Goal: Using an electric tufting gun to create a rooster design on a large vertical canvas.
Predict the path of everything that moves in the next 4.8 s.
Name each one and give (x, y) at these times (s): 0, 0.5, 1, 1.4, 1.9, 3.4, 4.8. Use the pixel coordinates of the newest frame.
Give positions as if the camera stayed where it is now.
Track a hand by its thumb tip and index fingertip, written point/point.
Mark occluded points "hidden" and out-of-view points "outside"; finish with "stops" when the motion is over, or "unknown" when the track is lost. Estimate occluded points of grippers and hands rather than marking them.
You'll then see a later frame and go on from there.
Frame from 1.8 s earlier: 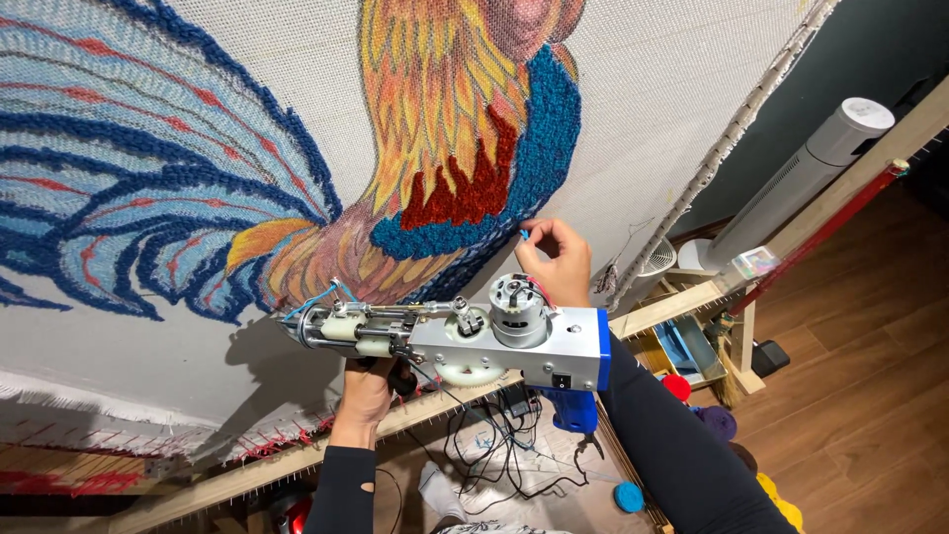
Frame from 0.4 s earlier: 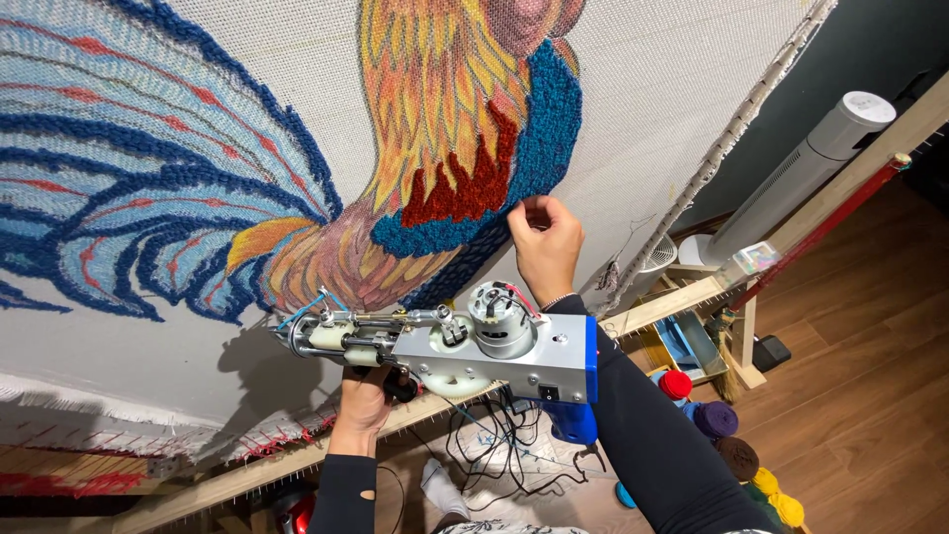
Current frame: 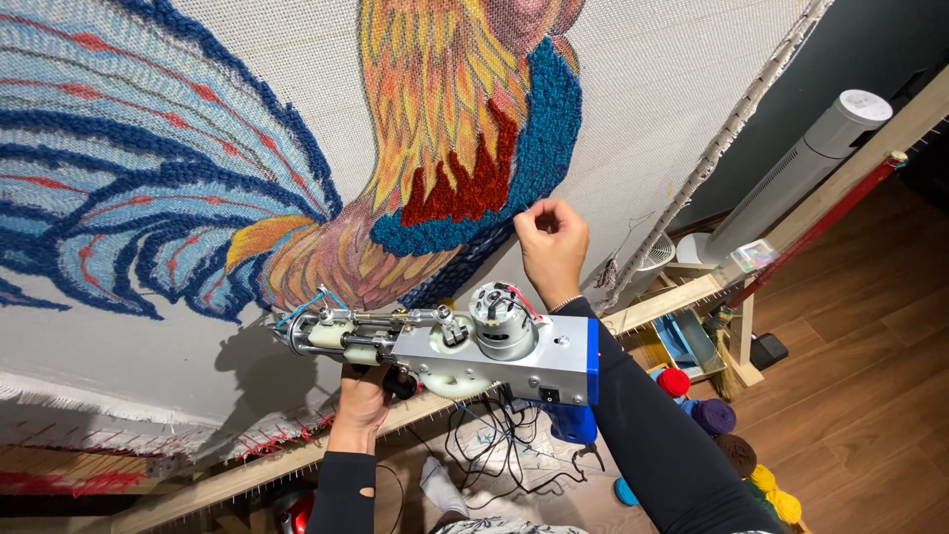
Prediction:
silver and blue tufting gun: (452, 349) (457, 350) (462, 356) (463, 355) (482, 347) (716, 322) (698, 309)
left hand: (387, 358)/(388, 352) (388, 359)/(390, 353) (391, 361)/(394, 359) (392, 359)/(393, 355) (404, 353)/(404, 345) (591, 307)/(600, 311) (584, 306)/(572, 315)
right hand: (525, 213)/(530, 218) (519, 224)/(526, 220) (517, 214)/(526, 215) (531, 228)/(538, 226) (529, 248)/(528, 247) (755, 391)/(721, 378) (732, 380)/(695, 372)

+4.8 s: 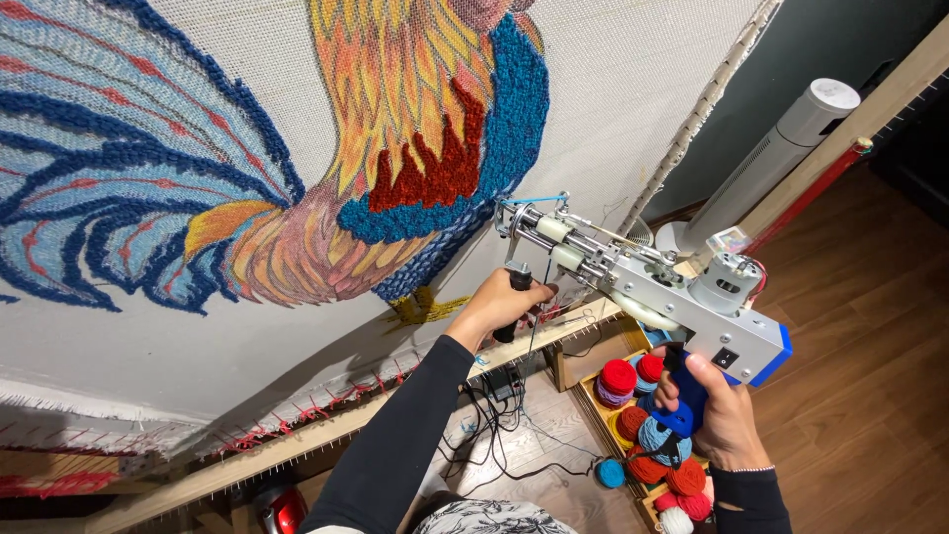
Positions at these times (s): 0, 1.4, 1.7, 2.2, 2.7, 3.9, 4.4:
silver and blue tufting gun: (660, 291) (594, 296) (595, 296) (618, 310) (656, 313) (634, 309) (595, 300)
left hand: (551, 292)/(540, 302) (505, 248)/(513, 253) (509, 251)/(514, 255) (531, 259)/(523, 250) (557, 273)/(553, 279) (550, 288)/(533, 293) (519, 260)/(516, 266)
right hand: (692, 358)/(659, 353) (590, 362)/(579, 360) (593, 362)/(582, 366) (615, 384)/(601, 370) (667, 400)/(658, 392) (646, 392)/(631, 380) (594, 375)/(585, 366)

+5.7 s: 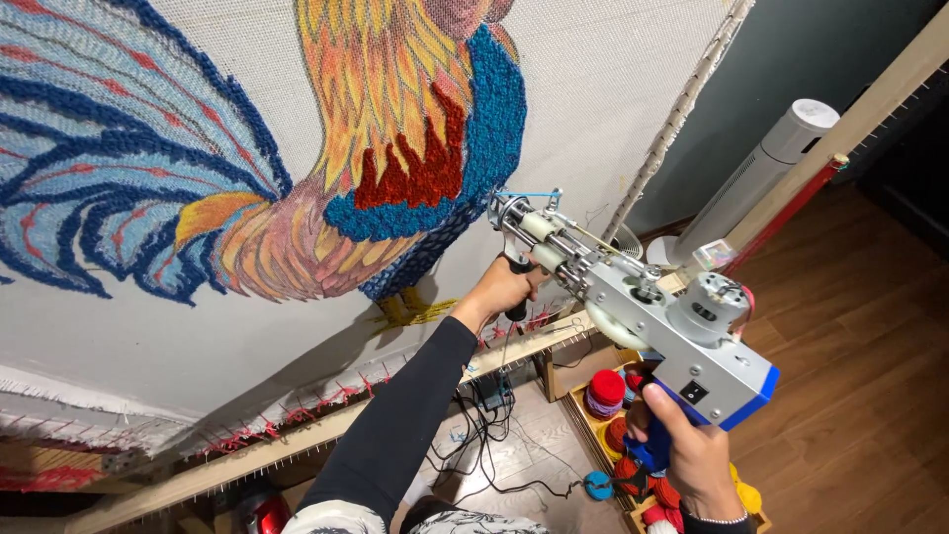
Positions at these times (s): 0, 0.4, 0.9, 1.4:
silver and blue tufting gun: (642, 311) (638, 316) (629, 313) (619, 305)
right hand: (651, 390)/(646, 383) (649, 392)/(637, 380) (642, 386)/(628, 375) (626, 377)/(611, 367)

